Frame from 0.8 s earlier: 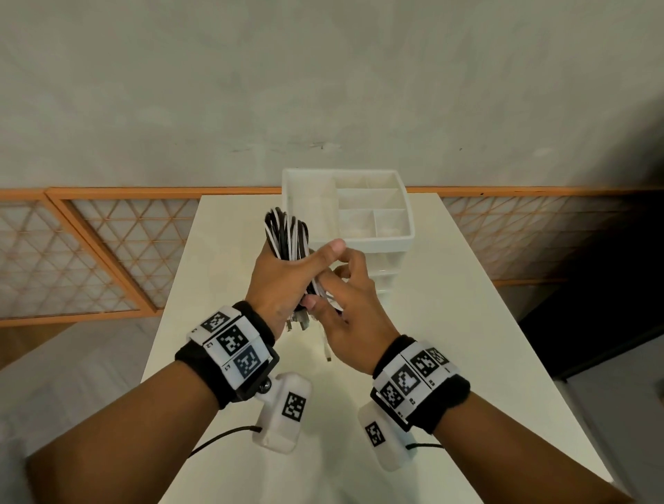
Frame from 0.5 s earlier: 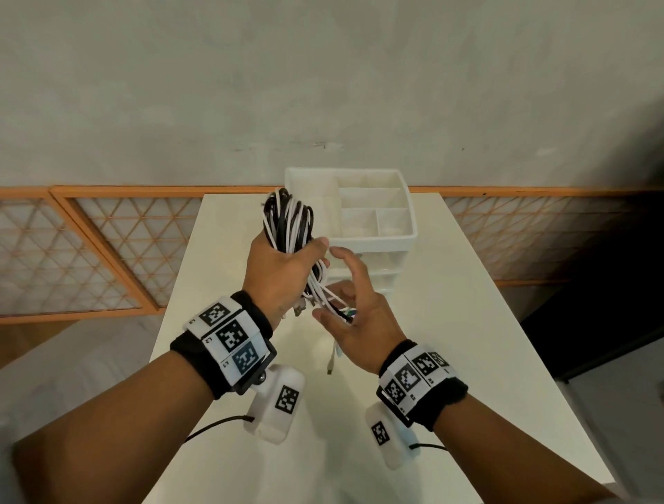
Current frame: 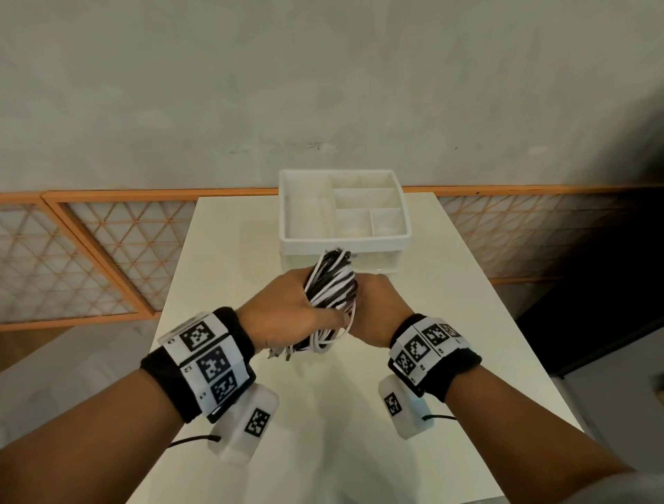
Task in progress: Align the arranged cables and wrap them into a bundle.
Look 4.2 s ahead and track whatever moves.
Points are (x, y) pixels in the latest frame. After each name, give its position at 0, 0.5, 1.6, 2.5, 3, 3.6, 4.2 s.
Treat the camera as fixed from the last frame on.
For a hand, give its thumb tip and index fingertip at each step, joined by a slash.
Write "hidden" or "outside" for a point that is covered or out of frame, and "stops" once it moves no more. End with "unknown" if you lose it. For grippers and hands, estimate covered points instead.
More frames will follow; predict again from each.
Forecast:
bundle of black and white cables: (328, 296) (328, 287) (301, 284) (319, 276) (310, 276) (311, 276) (320, 270)
left hand: (350, 318)/(348, 303) (340, 314)/(335, 287) (327, 291)/(325, 290) (343, 302)/(338, 279) (335, 286)/(336, 274) (339, 280)/(345, 276) (345, 278)/(339, 255)
right hand: (332, 310)/(336, 310) (330, 304)/(335, 273) (326, 283)/(323, 295) (338, 284)/(328, 292) (346, 266)/(343, 266) (302, 308)/(329, 234) (312, 317)/(321, 242)

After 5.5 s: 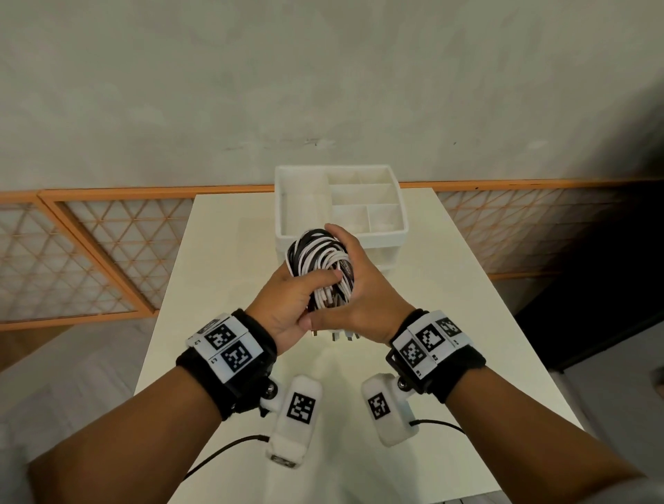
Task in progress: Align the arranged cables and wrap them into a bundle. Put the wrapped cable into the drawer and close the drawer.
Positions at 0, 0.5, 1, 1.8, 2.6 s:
bundle of black and white cables: (322, 273) (333, 286) (381, 300) (389, 264) (328, 302)
left hand: (339, 276)/(343, 259) (353, 286)/(350, 271) (343, 280)/(339, 291) (358, 332)/(351, 321) (309, 309)/(323, 284)
right hand: (308, 325)/(324, 231) (320, 317)/(329, 254) (367, 320)/(374, 276) (378, 287)/(385, 238) (335, 326)/(320, 282)

